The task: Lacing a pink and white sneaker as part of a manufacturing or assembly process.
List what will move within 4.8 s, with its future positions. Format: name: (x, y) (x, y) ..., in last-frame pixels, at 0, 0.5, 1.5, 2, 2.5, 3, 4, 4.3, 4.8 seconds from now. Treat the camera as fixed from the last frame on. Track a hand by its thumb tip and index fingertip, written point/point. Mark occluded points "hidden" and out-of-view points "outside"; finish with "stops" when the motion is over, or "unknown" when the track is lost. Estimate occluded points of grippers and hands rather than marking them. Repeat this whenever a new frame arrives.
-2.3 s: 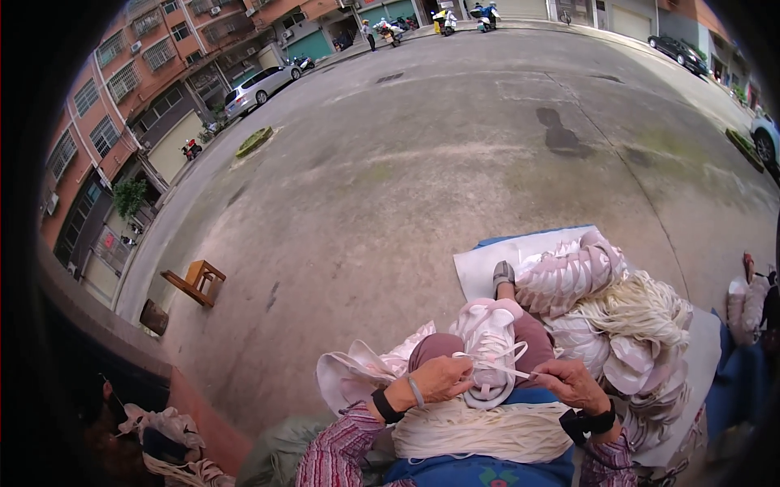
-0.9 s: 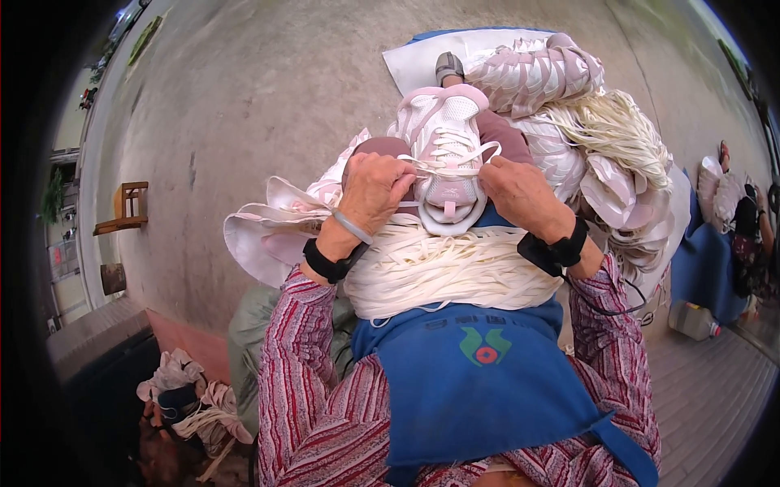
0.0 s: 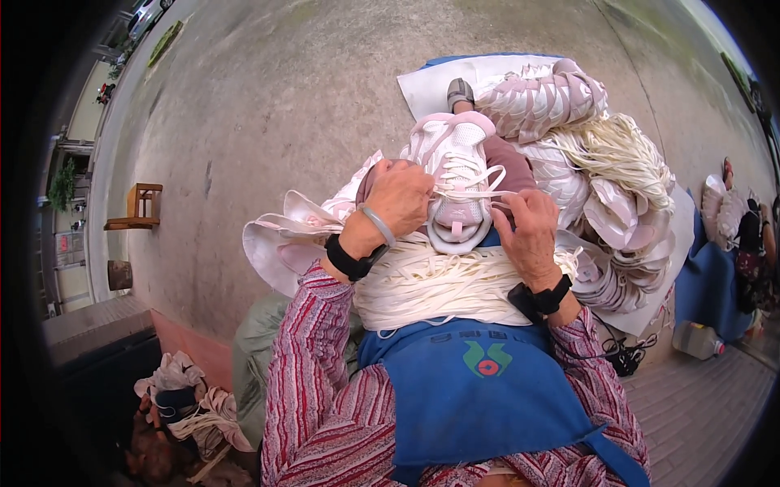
pink and white sneaker upper: (458, 185) (455, 175) (453, 177) (456, 171) (459, 165) (458, 165) (456, 162) (460, 163) (462, 176)
white shoelace: (466, 189) (466, 183) (457, 179) (466, 183) (470, 176) (468, 177) (466, 175) (469, 175) (463, 171)
left hand: (425, 193)/(425, 196) (427, 186)/(426, 187) (431, 194)/(432, 191) (432, 190)/(429, 189) (430, 191)/(431, 187) (433, 190)/(431, 190) (433, 187)/(432, 176) (444, 180)/(436, 174) (449, 151)/(441, 152)
right hand: (495, 214)/(506, 204) (487, 212)/(494, 205) (470, 212)/(472, 205) (451, 222)/(453, 221) (447, 202)/(446, 197) (442, 203)/(443, 197) (441, 201)/(443, 200) (444, 206)/(449, 207) (486, 189)/(490, 188)

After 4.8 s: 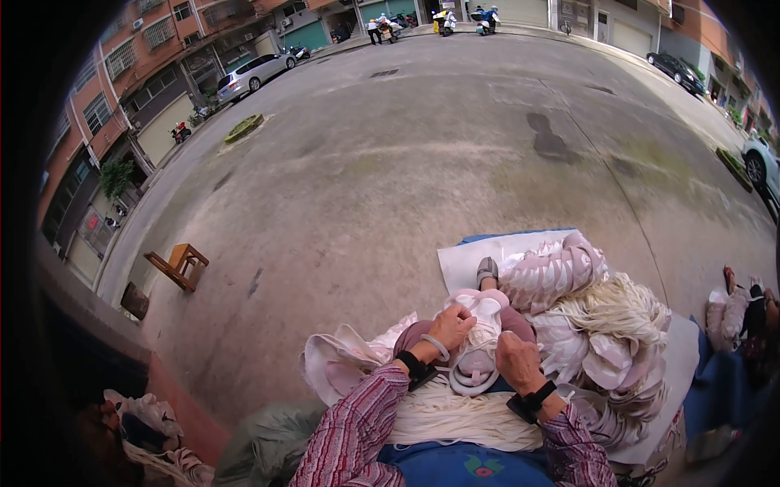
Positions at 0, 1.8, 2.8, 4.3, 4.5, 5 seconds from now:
left hand: (474, 318)/(468, 319) (445, 341)/(442, 323) (446, 341)/(443, 323) (439, 321)/(441, 328) (410, 335)/(425, 349) (442, 476)/(427, 447)
right hand: (499, 348)/(502, 347) (701, 443)/(649, 482) (710, 455)/outside (545, 464)/(541, 463) (542, 452)/(538, 451) (516, 446)/(512, 443)

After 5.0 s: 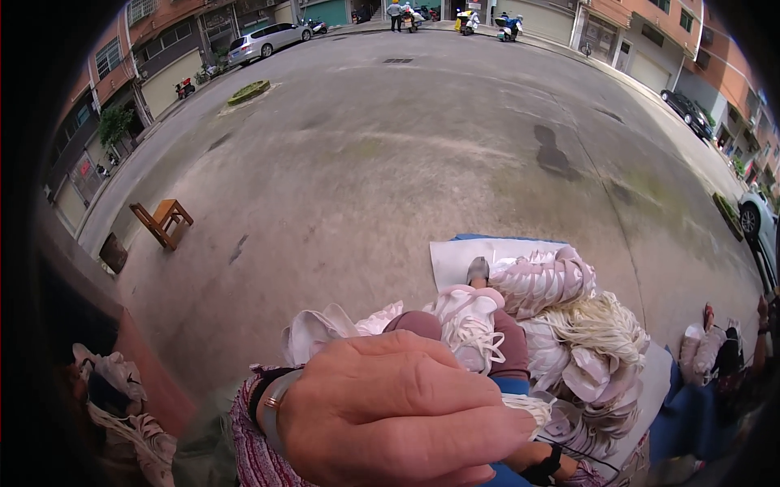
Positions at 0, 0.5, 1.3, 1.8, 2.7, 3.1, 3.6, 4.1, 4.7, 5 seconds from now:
pink and white sneaker upper: (311, 335) (311, 335) (311, 335) (311, 335) (311, 335) (311, 335) (311, 335) (327, 346) stops
left hand: (488, 468)/(482, 436) outside unknown
right hand: (491, 447)/(487, 443) (500, 472)/(498, 463) (505, 470)/(504, 461) (508, 468)/(506, 459) (506, 466)/(506, 462) (479, 389)/(475, 390) (403, 373)/(401, 369) (338, 396)/(338, 368) (334, 396)/(337, 376) (324, 399)/(331, 372)

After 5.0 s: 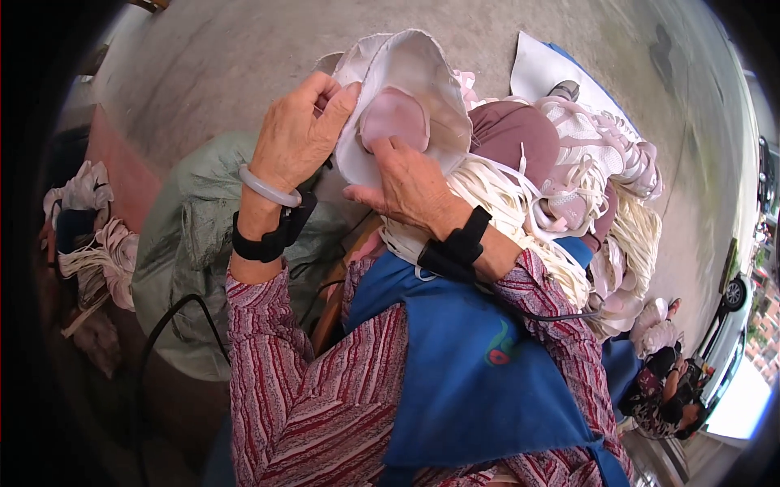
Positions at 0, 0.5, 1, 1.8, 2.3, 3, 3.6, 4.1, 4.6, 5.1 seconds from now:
pink and white sneaker upper: (402, 110) (425, 83) (545, 150) (546, 175) (595, 185) (577, 206) (596, 193) (603, 203) (595, 207) (597, 212)
left hand: (363, 98)/(335, 104) (387, 54)/(372, 51) (475, 114)/(466, 95) (467, 151)/(470, 126) (516, 225)/(513, 166) (530, 246)/(538, 164) (530, 240)/(544, 161) (527, 242)/(545, 188) (525, 248)/(538, 169) (530, 245)/(546, 173)
right hand: (352, 190)/(373, 146) (351, 160)/(369, 135) (580, 183)/(560, 146) (532, 239)/(521, 191) (606, 292)/(591, 222) (570, 271)/(563, 239) (591, 270)/(583, 225) (598, 271)/(588, 230) (573, 285)/(576, 242) (567, 288)/(570, 250)

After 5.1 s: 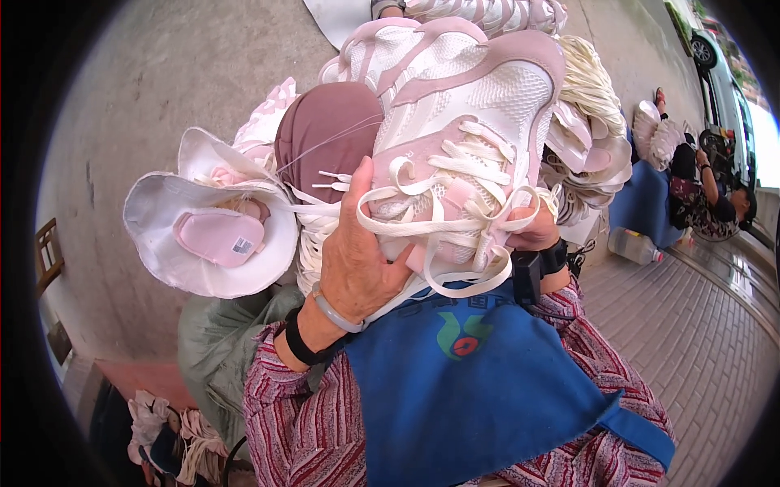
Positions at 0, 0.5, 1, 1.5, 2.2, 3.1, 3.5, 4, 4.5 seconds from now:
pink and white sneaker upper: (466, 158) (472, 136) (458, 125) (455, 129) (464, 126) (466, 131) (481, 139) (446, 108) (452, 111)
left hand: (427, 242)/(376, 164) (438, 237)/(391, 148) (427, 252)/(392, 159) (400, 226)/(389, 163) (416, 165)/(409, 158) (432, 160)/(429, 148) (440, 157)/(439, 147) (411, 130)/(407, 127) (419, 141)/(426, 110)
right hand: (512, 233)/(487, 189) (515, 190)/(490, 143) (504, 173)/(470, 120) (486, 182)/(460, 138) (490, 186)/(465, 142) (503, 182)/(471, 134) (512, 224)/(552, 144) (491, 149)/(487, 99) (486, 157)/(512, 105)

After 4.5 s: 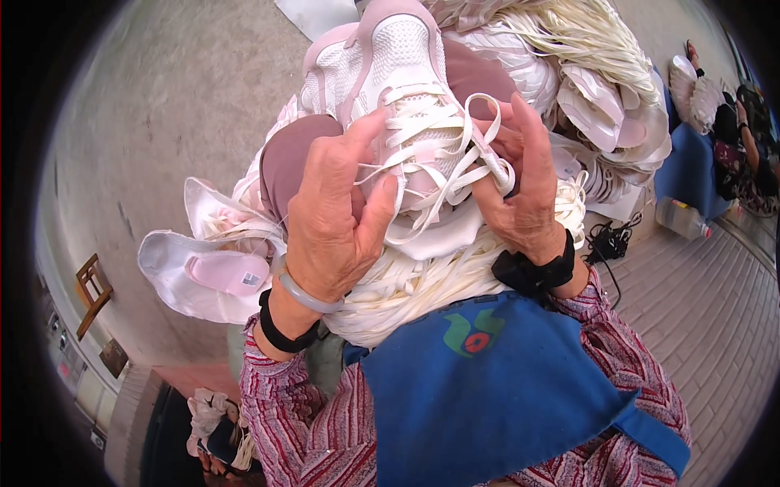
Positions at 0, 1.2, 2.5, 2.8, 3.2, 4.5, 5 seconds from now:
pink and white sneaker upper: (418, 131) (409, 127) (409, 131) (411, 137) (410, 137) (394, 144) (381, 189)
left hand: (381, 180)/(380, 144) (385, 211)/(369, 174) (355, 177)/(365, 159) (357, 178)/(361, 166) (343, 167)/(347, 161) (427, 269)/(416, 243) (410, 310)/(399, 283)
right hand: (476, 169)/(494, 104) (481, 155)/(499, 103) (472, 161)/(482, 110) (471, 162)/(483, 113) (470, 163)/(483, 114) (430, 223)/(464, 127) (419, 234)/(386, 187)

